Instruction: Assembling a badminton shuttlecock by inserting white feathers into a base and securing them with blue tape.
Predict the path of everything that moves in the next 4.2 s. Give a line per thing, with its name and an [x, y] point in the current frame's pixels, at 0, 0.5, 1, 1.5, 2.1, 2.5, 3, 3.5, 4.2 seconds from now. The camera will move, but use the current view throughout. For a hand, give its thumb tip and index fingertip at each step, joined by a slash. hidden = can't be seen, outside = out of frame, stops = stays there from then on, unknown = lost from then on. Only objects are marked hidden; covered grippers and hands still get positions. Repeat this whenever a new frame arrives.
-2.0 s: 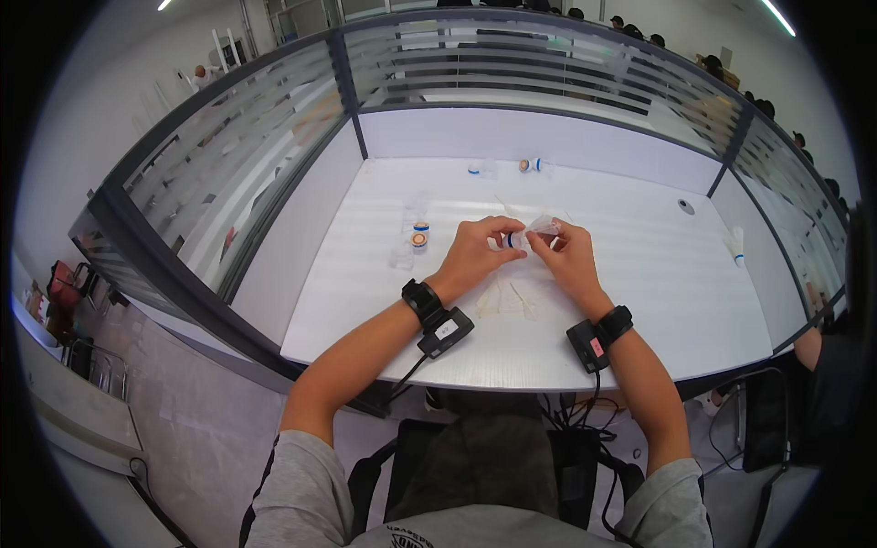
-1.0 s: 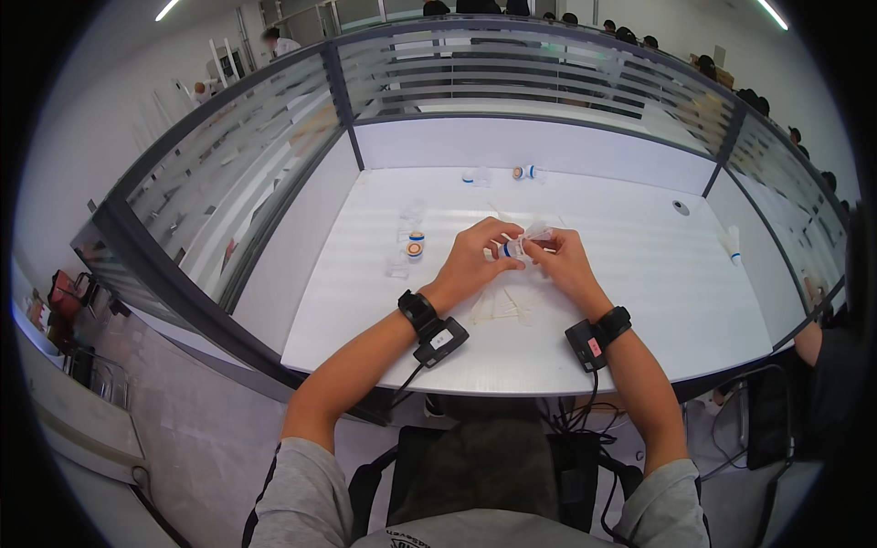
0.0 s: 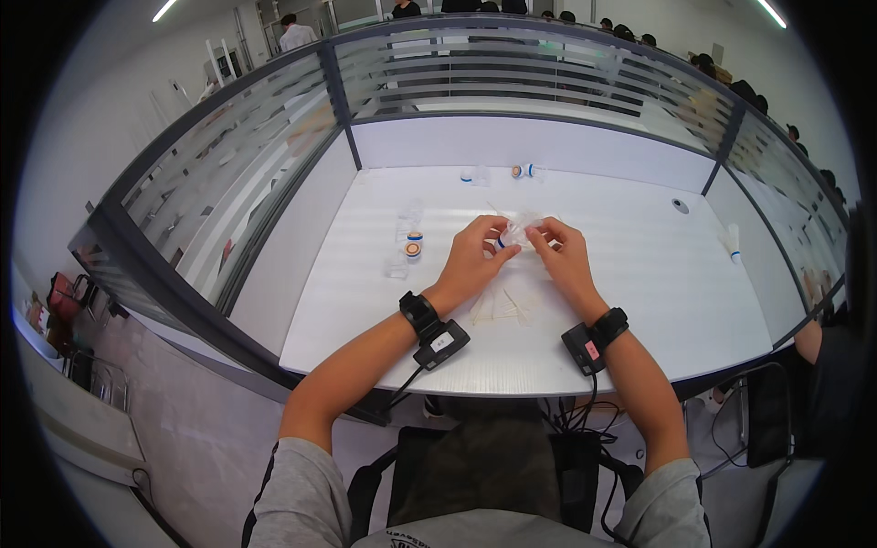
shuttlecock base with blue band and white frame: [508, 238] [488, 233] [496, 238] [517, 241] [553, 275] [555, 286] [562, 289] [548, 287] [547, 282]
left hand: [517, 245]/[507, 222] [499, 235]/[485, 219] [508, 241]/[494, 223] [524, 248]/[518, 231] [556, 287]/[559, 272] [554, 297]/[562, 283] [563, 297]/[566, 283] [546, 296]/[556, 277] [547, 294]/[553, 277]
right hand: [528, 231]/[528, 233] [519, 255]/[515, 240] [524, 257]/[518, 249] [524, 252]/[522, 244] [512, 271]/[503, 246] [512, 267]/[508, 256] [507, 272]/[506, 250] [514, 279]/[512, 251] [509, 278]/[510, 258]

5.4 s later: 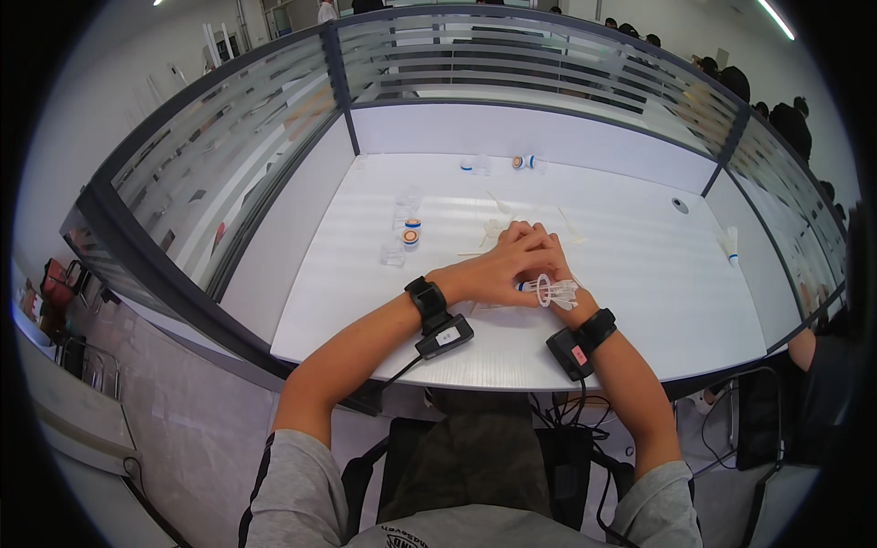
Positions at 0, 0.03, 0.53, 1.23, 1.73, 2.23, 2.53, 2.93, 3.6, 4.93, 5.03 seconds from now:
left hand: [538, 300]/[553, 276] [538, 300]/[553, 276] [535, 299]/[556, 273] [530, 299]/[554, 272] [533, 296]/[558, 269] [534, 298]/[557, 273] [533, 298]/[557, 272] [531, 299]/[555, 271] [534, 299]/[546, 270] [538, 294]/[554, 262] [542, 295]/[554, 256]

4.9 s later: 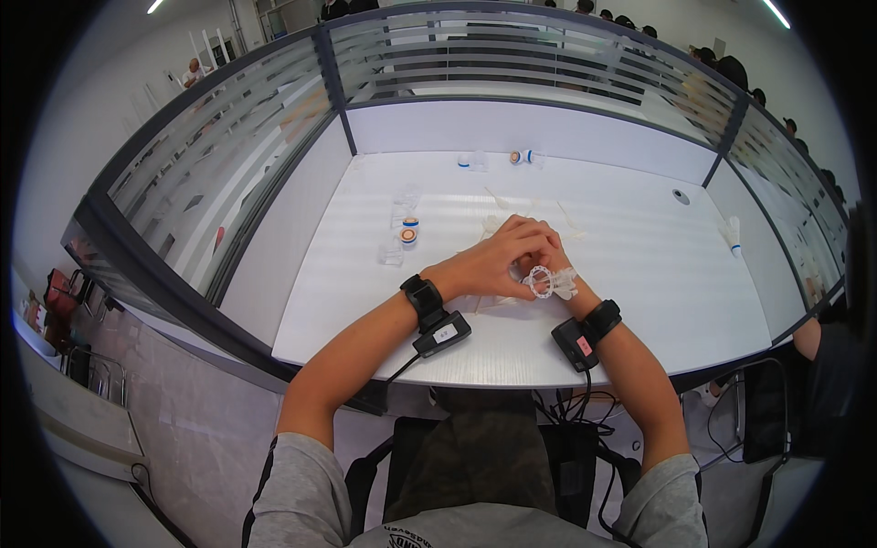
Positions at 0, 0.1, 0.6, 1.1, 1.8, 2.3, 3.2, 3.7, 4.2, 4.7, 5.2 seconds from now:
shuttlecock base with blue band and white frame: [540, 282] [542, 282] [538, 271] [524, 246] [496, 212] [492, 210] [488, 205] [501, 218] stops
white feather: hidden hidden hidden hidden [525, 222] [520, 222] [530, 193] [542, 203] [540, 203] [539, 207] [535, 209]
left hand: [538, 290]/[553, 257] [542, 291]/[552, 252] [539, 282]/[537, 259] [525, 244]/[519, 232] [500, 211]/[486, 201] [495, 209]/[493, 199] [496, 219]/[485, 201] [507, 228]/[493, 212] stops
right hand: [511, 246]/[507, 242] [512, 247]/[508, 242] [509, 257]/[510, 250] [525, 226]/[526, 217] [539, 208]/[535, 200] [536, 207]/[526, 205] [531, 206]/[526, 203] [529, 208]/[523, 209] [528, 210]/[528, 211] [525, 213]/[526, 213] [534, 203]/[532, 205]

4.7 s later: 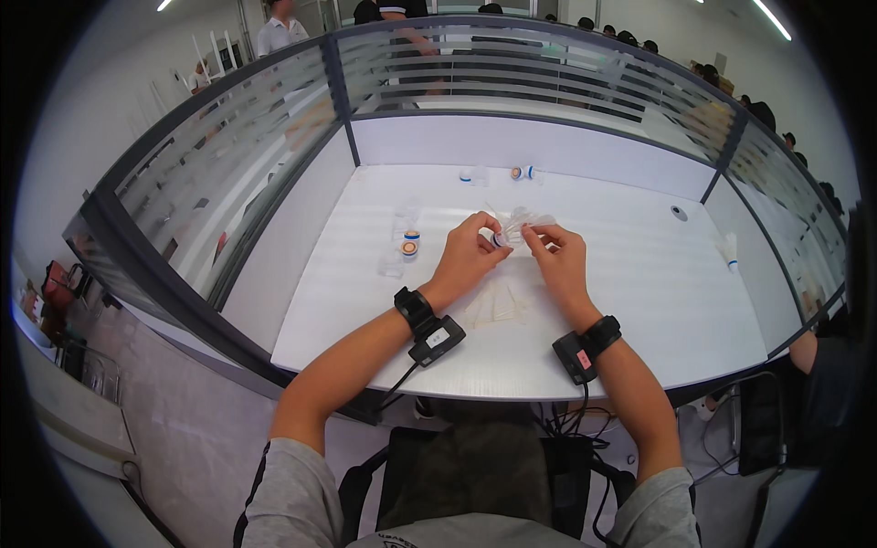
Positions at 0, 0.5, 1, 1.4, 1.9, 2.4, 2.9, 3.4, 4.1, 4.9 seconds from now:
shuttlecock base with blue band and white frame: [504, 236] [501, 237] [502, 238] [500, 236] [501, 235] [501, 236] [504, 241] [492, 226] stops
left hand: [509, 248]/[496, 233] [506, 246]/[495, 232] [507, 248]/[497, 233] [505, 246]/[495, 229] [504, 246]/[494, 228] [505, 247]/[496, 230] [506, 250]/[496, 235] [498, 234]/[480, 221] stops
right hand: [524, 229]/[524, 229] [533, 220]/[531, 222] [525, 225]/[525, 230] [524, 226]/[527, 228] [524, 229]/[528, 225] [524, 230]/[528, 227] [523, 229]/[528, 233] [520, 235]/[532, 219] [510, 279]/[521, 233] [513, 272]/[521, 233]

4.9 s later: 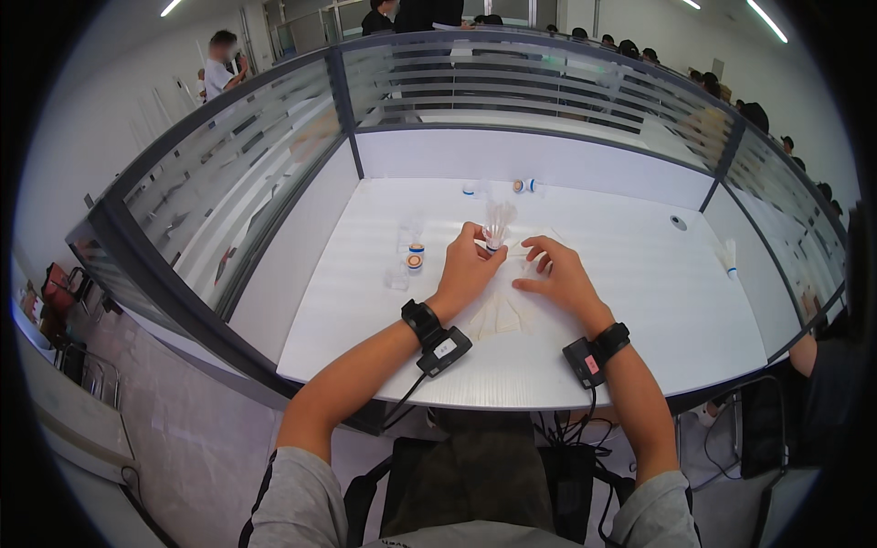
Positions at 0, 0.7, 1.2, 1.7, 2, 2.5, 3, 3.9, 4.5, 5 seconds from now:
shuttlecock base with blue band and white frame: [493, 240] [495, 242] [499, 246] [501, 249] [501, 250] stops
right hand: [518, 286]/[526, 247] [534, 264]/[530, 242] [544, 238]/[548, 223] [544, 236]/[551, 224] [542, 238]/[549, 227] [534, 243]/[543, 228] [534, 244]/[541, 229] [525, 251]/[533, 240] stops

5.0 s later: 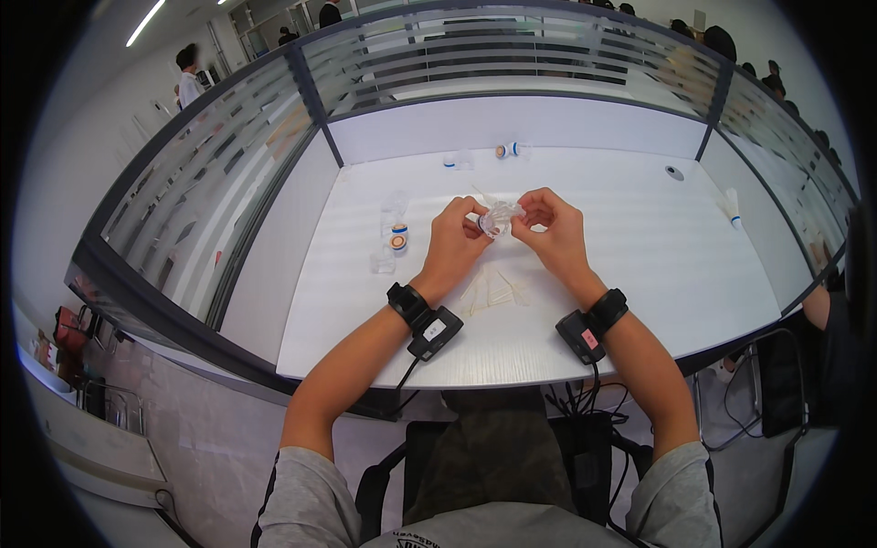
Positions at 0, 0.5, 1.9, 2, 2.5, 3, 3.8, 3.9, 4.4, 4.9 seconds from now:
shuttlecock base with blue band and white frame: [492, 222] [493, 223] [487, 212] [487, 209] [483, 204] [493, 204] stops
white feather: hidden hidden hidden hidden hidden hidden hidden [512, 245] [510, 223] [518, 220]
left hand: [495, 229]/[485, 212] [499, 228]/[487, 213] [498, 220]/[485, 210] [498, 218]/[486, 211] [484, 207]/[485, 189] [489, 206]/[494, 191] [502, 214]/[492, 196] [502, 214]/[492, 197] [504, 215]/[490, 197] [500, 218]/[486, 202]
right hand: [514, 216]/[520, 203] [512, 220]/[517, 205] [511, 216]/[515, 206] [501, 242]/[506, 228] [511, 279]/[510, 256] [510, 264]/[509, 258] [508, 253]/[507, 249] [512, 247]/[510, 244] [516, 227]/[514, 221] [512, 220]/[511, 213]

